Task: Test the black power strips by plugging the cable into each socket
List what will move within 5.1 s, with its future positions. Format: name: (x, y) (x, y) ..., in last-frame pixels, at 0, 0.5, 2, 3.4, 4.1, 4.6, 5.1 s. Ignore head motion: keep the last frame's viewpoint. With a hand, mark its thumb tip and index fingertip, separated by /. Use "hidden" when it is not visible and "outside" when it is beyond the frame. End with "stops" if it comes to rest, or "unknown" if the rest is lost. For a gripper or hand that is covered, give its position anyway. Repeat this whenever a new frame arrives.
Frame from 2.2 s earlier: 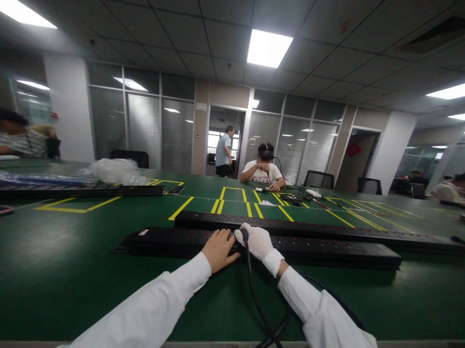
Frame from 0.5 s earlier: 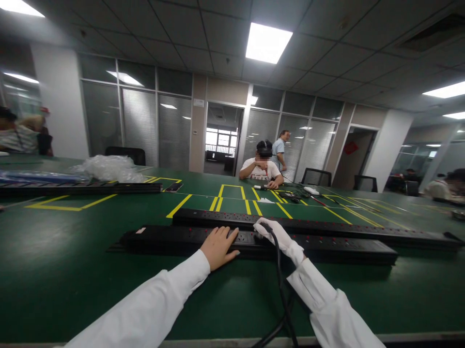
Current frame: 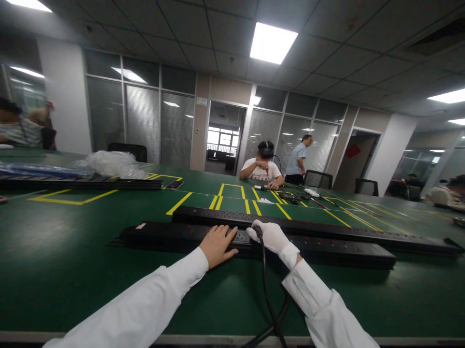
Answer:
black power cable with plug: (264, 282) (264, 282) (241, 283) (248, 285) stops
long black power strip: (256, 244) (257, 244) (235, 243) (242, 243) (240, 244) (243, 244) (244, 245)
right hand: (250, 230)/(255, 230) (249, 229)/(256, 230) (230, 231)/(235, 231) (239, 229)/(243, 232) stops

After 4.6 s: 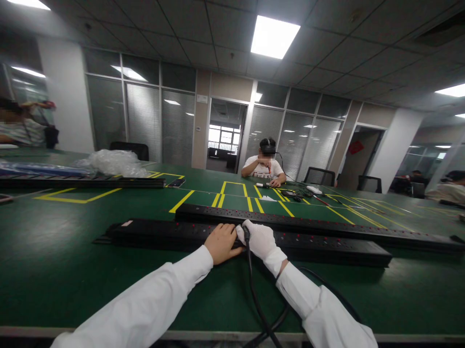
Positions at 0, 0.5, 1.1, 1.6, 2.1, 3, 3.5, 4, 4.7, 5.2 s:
black power cable with plug: (251, 283) (250, 280) (251, 283) (256, 281) (254, 283) (254, 282) (259, 283) (255, 281) (263, 282) (266, 283)

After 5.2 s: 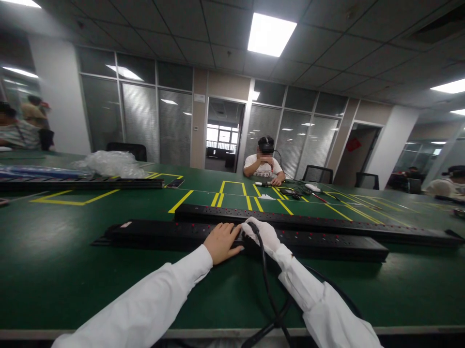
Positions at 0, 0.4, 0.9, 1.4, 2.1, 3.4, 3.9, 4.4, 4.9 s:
black power cable with plug: (267, 279) (300, 272) (293, 276) (277, 277) (269, 277) (266, 279) (252, 277) stops
long black power strip: (244, 240) (245, 239) (243, 240) (244, 240) (245, 240) (242, 240) (227, 237) (232, 240) (231, 239)
right hand: (245, 224)/(246, 226) (265, 208)/(256, 219) (263, 215)/(261, 223) (257, 224)/(259, 227) (252, 228)/(258, 226) (252, 226)/(258, 225) (240, 223)/(244, 225) (242, 225)/(246, 225) (243, 225)/(247, 228)

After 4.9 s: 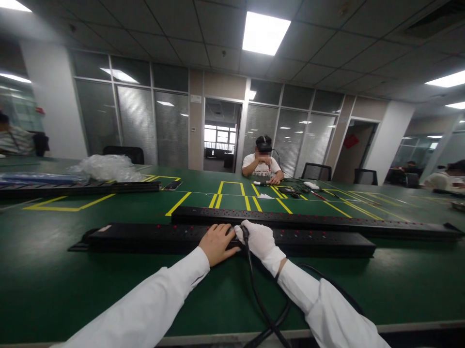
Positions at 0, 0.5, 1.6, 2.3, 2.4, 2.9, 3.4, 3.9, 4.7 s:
black power cable with plug: (253, 281) (252, 282) (252, 281) (252, 282) (252, 281) (251, 277) (251, 271) stops

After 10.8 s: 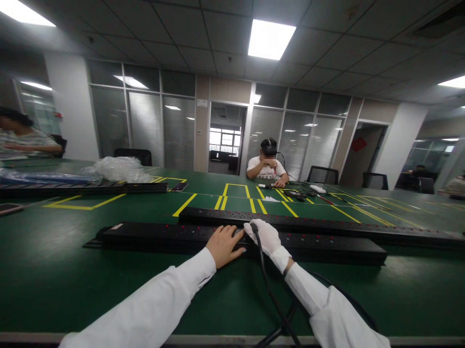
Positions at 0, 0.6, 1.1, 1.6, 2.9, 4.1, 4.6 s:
black power cable with plug: (267, 281) (260, 280) (268, 281) (261, 280) (284, 278) (277, 280) (277, 280)
right hand: (247, 224)/(250, 227) (247, 227)/(249, 228) (247, 224)/(250, 228) (248, 226)/(250, 228) (262, 213)/(261, 221) (262, 224)/(266, 226) (261, 225)/(265, 227)

